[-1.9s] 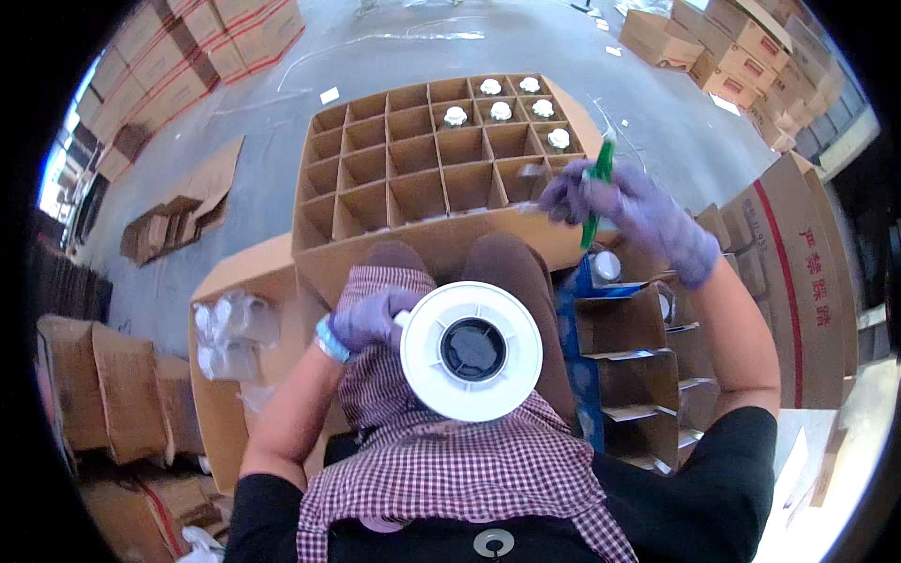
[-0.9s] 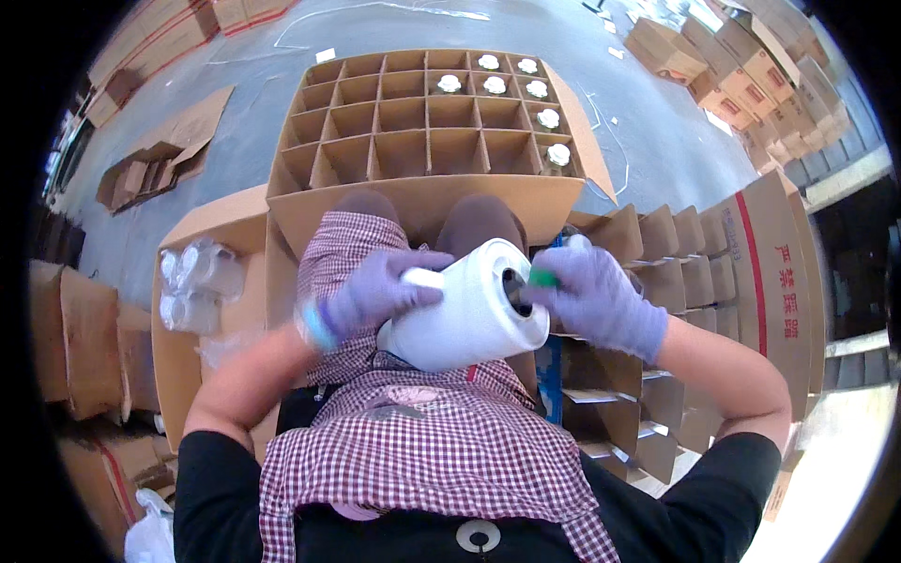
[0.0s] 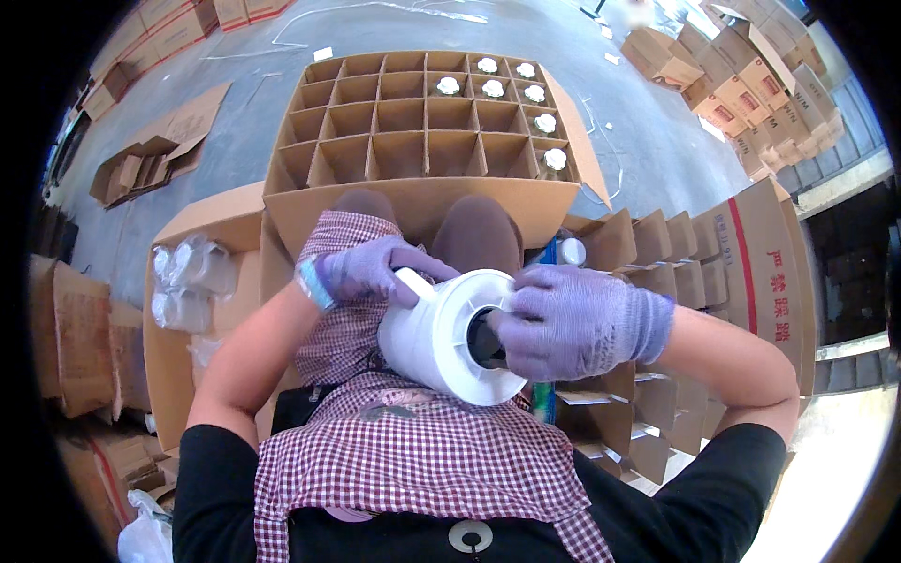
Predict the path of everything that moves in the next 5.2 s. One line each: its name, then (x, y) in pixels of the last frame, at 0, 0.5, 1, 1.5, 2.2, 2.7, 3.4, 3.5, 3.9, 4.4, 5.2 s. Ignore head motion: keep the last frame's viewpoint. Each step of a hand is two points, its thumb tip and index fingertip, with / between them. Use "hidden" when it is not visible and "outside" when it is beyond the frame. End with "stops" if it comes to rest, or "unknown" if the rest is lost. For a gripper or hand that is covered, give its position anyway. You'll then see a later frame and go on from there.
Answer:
white thermos jug: (450, 335) (419, 250) (413, 253) (413, 253) (413, 253) (413, 253) (413, 253) (413, 253) (448, 261) (431, 272) (588, 305)
green-handled tool: (541, 394) (579, 141) (536, 174) stops
clear plastic bag: (204, 265) (204, 265) (196, 253) (176, 227) (356, 44) (398, 78) (417, 180) (405, 260) (458, 229) (453, 244) (586, 299)
left hand: (420, 312)/(456, 278) (420, 279)/(395, 231) (216, 262)/(202, 255) (166, 235)/(170, 233) (305, 10)/(287, 8) (331, 89)/(331, 86) (362, 268)/(361, 262) (359, 356)/(361, 340) (477, 319)/(473, 311) (425, 218)/(418, 179) (270, 260)/(271, 246)
right hand: (531, 352)/(520, 345) (562, 148)/(562, 153) (546, 186)/(557, 164) (556, 147)/(563, 121) (354, 119)/(355, 107) (443, 126)/(446, 124) (462, 310)/(459, 302) (454, 371)/(444, 359) (439, 377)/(465, 305) (435, 306)/(468, 267) (621, 287)/(628, 287)

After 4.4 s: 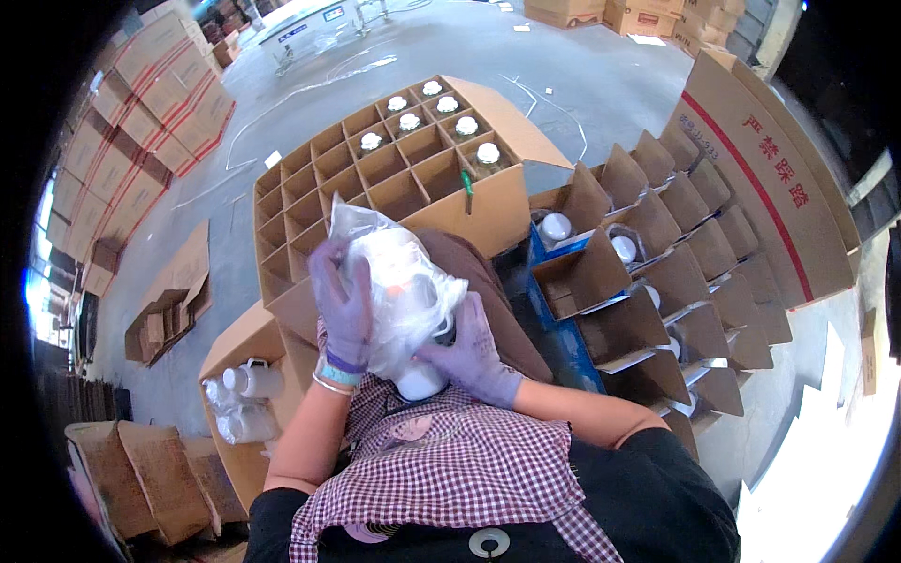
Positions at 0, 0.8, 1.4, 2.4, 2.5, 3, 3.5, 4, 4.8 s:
white thermos jug: (405, 312) (594, 273) (583, 291) hidden hidden (567, 287) stops
clear plastic bag: (397, 284) (584, 262) (574, 282) hidden hidden (566, 294) stops
white thermos jug: (255, 380) (255, 380) (255, 380) (255, 374) (233, 366) (345, 334) (273, 341) (289, 320) (454, 232)
white thermos cap: (235, 379) (235, 379) (235, 379) (234, 376) (209, 366) (420, 299) (332, 201) (371, 188) (371, 188)
white thermos base with black plug: hidden hidden hidden hidden hidden (276, 358) (250, 354) (228, 350) (284, 231)
left hand: (375, 272)/(354, 244) (293, 354)/(292, 343) (300, 379)/(300, 371) (250, 379)/(220, 375) (232, 370)/(196, 365) (312, 384)/(274, 350) (216, 361)/(238, 331) (227, 392)/(244, 365) (301, 246)/(293, 246)
right hand: (427, 339)/(442, 293) (617, 238)/(625, 235) (596, 245)/(597, 237) (496, 235)/(486, 216) (438, 236)/(425, 211) (405, 300)/(413, 278) (356, 227)/(333, 181) (326, 267)/(332, 289) (515, 266)/(533, 208)

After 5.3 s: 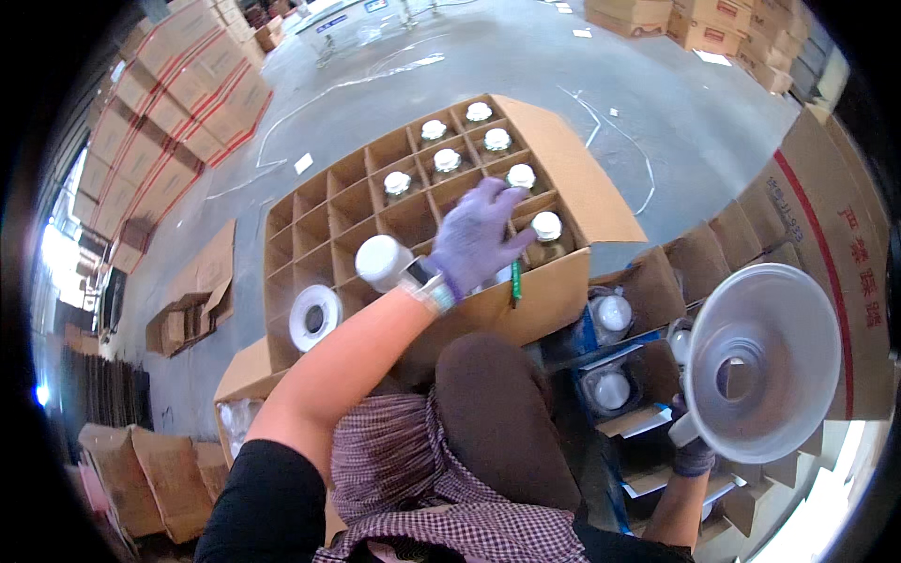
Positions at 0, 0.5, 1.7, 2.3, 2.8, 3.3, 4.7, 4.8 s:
white thermos jug: (753, 366) (672, 359) (367, 486) outside (307, 538) (267, 426) (334, 471) (355, 475)
white thermos cap: (381, 262) (381, 262) (381, 262) (381, 262) (381, 262) (376, 261) (397, 515) (414, 524)
silver glass thermos liner: (545, 234) (490, 215) hidden (350, 513) (355, 495) (265, 382) (337, 419) (361, 425)
left hand: (527, 238)/(517, 198) (462, 263)/(446, 177) (342, 498)/(318, 443) (300, 489)/(309, 424) (309, 486)/(312, 416) (261, 463)/(290, 430) (328, 461)/(319, 437) (346, 461)/(338, 437)
right hand: (702, 405)/(717, 376) (737, 408)/(743, 367) (464, 441)/(457, 381) outside/(279, 555) outside/(279, 522) (317, 320)/(294, 289) (432, 405)/(434, 367) (425, 412)/(423, 370)

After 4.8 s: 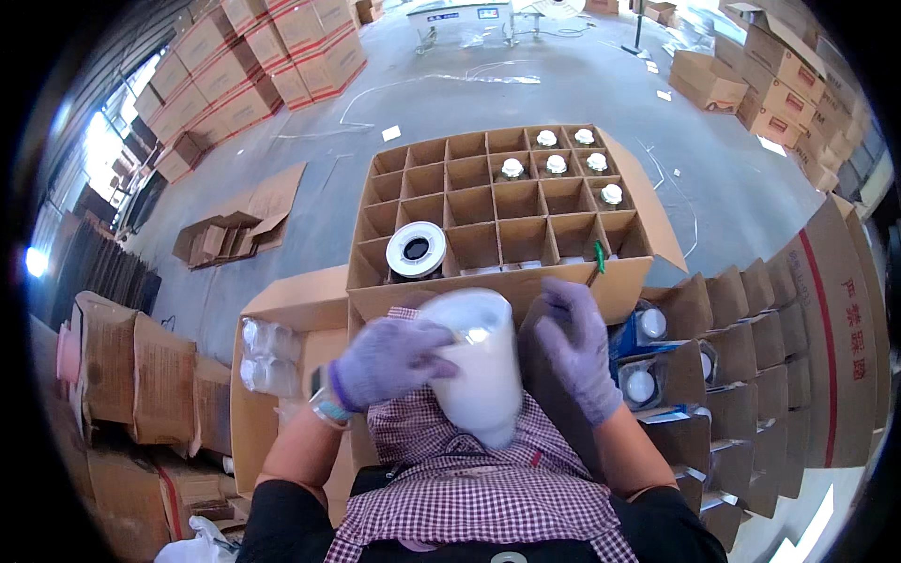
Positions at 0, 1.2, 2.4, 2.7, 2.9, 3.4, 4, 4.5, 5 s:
white thermos jug: (472, 363) (493, 344) (472, 367) (481, 372) (461, 429) (479, 421) (531, 394) (519, 376) (498, 379)
white thermos cap: (496, 434) (497, 415) (480, 443) hidden hidden hidden hidden hidden hidden
white thermos base with black plug: (417, 249) (450, 217) (467, 314) (475, 334) (458, 433) (483, 414) (567, 350) (545, 341) (511, 348)
left hand: (447, 360)/(443, 338) (433, 261)/(427, 231) (429, 305)/(427, 298) (495, 302)/(499, 273) (522, 383)/(542, 345) (439, 412)/(463, 364) (513, 444)/(507, 372) (483, 417)/(477, 360) (438, 393)/(458, 354)
right hand: (540, 325)/(548, 290) (468, 221)/(483, 206) (506, 345)/(502, 328) (507, 380)/(484, 356) (474, 508)/(416, 485) (465, 473)/(414, 425) (521, 351)/(516, 309) (520, 287)/(533, 270) (591, 253)/(598, 245)

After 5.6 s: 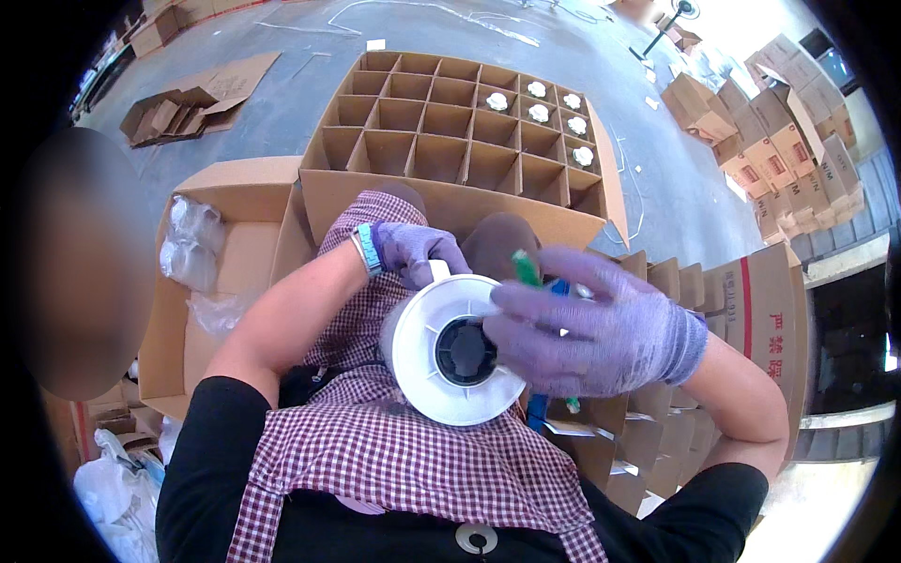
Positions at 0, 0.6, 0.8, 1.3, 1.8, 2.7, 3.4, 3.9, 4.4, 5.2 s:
green-handled tool: (542, 310) (552, 254) (572, 193) (567, 198) (561, 203) stops
white thermos jug: (448, 345) (476, 314) (464, 263) (445, 257) (445, 257) (445, 257) (445, 257) (445, 257) (445, 257) (480, 254)
white thermos cap: hidden hidden hidden (425, 339) (425, 339) (425, 339) (425, 339) (425, 339) (425, 339) (455, 324)
white thermos base with black plug: (463, 350) (526, 293) (497, 220) (466, 196) (466, 196) (466, 196) (466, 196) (466, 196) (466, 196) hidden
clear plastic bag: (187, 263) (187, 263) (187, 263) (187, 263) (184, 233) (366, 57) (395, 107) (427, 115) (437, 145) (511, 208)
left hand: (425, 289)/(471, 291) (441, 378)/(438, 294) (446, 321)/(425, 252) (224, 245)/(209, 242) (168, 231)/(173, 235) outside (323, 117)/(333, 115) (445, 157)/(429, 124) (403, 164)/(405, 151) (477, 225)/(495, 202)
right hand: (543, 357)/(523, 345) (537, 289)/(542, 280) (554, 191)/(556, 202) (568, 206)/(583, 197) (596, 215)/(612, 189) (386, 129)/(392, 118) (499, 156)/(503, 150) (485, 158)/(481, 154) (494, 212)/(495, 204) (427, 383)/(511, 295)

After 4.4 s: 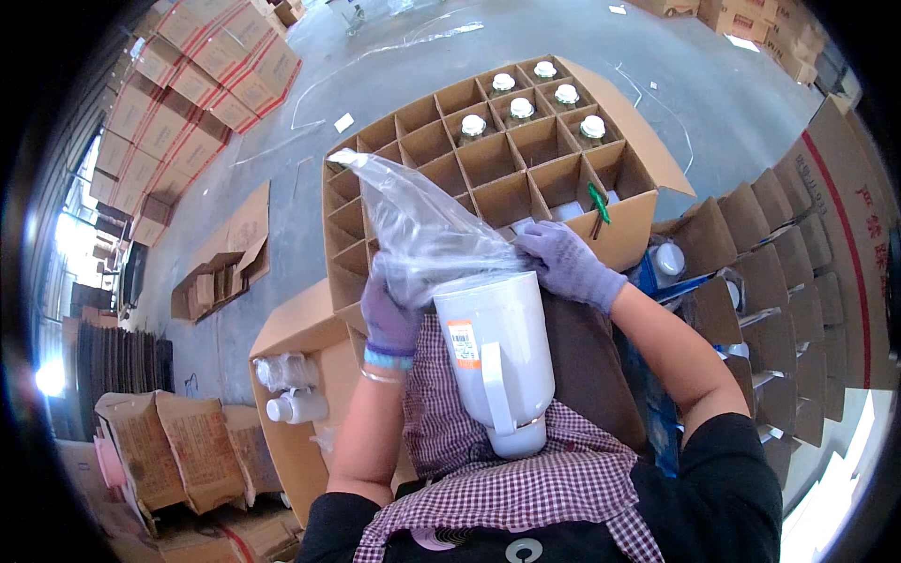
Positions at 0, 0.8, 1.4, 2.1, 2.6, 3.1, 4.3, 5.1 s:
white thermos jug: (497, 359) (521, 362) (759, 417) (729, 387) hidden hidden hidden hidden
white thermos cap: (518, 438) (534, 425) (798, 450) (764, 407) hidden hidden hidden hidden
clear plastic bag: (429, 232) (524, 302) (747, 402) (727, 386) hidden hidden hidden hidden
white thermos jug: (300, 405) (300, 405) (300, 405) (300, 405) (300, 405) (305, 414) (336, 391) (359, 454)
white thermos cap: (276, 410) (276, 410) (276, 410) (276, 410) (276, 410) (280, 416) (375, 411) (390, 413)
left hand: (411, 271)/(406, 253) (501, 337)/(505, 308) (590, 476)/(620, 439) (328, 403)/(336, 394) (338, 406)/(341, 399) (294, 416)/(272, 411) (320, 379)/(334, 383) (375, 410)/(391, 413)
right hand: (531, 259)/(527, 250) (528, 482)/(576, 379) (763, 461)/(795, 438) (741, 427)/(775, 404) (707, 394)/(723, 370) (725, 384)/(730, 366) (669, 340)/(670, 320) (640, 323)/(635, 303)

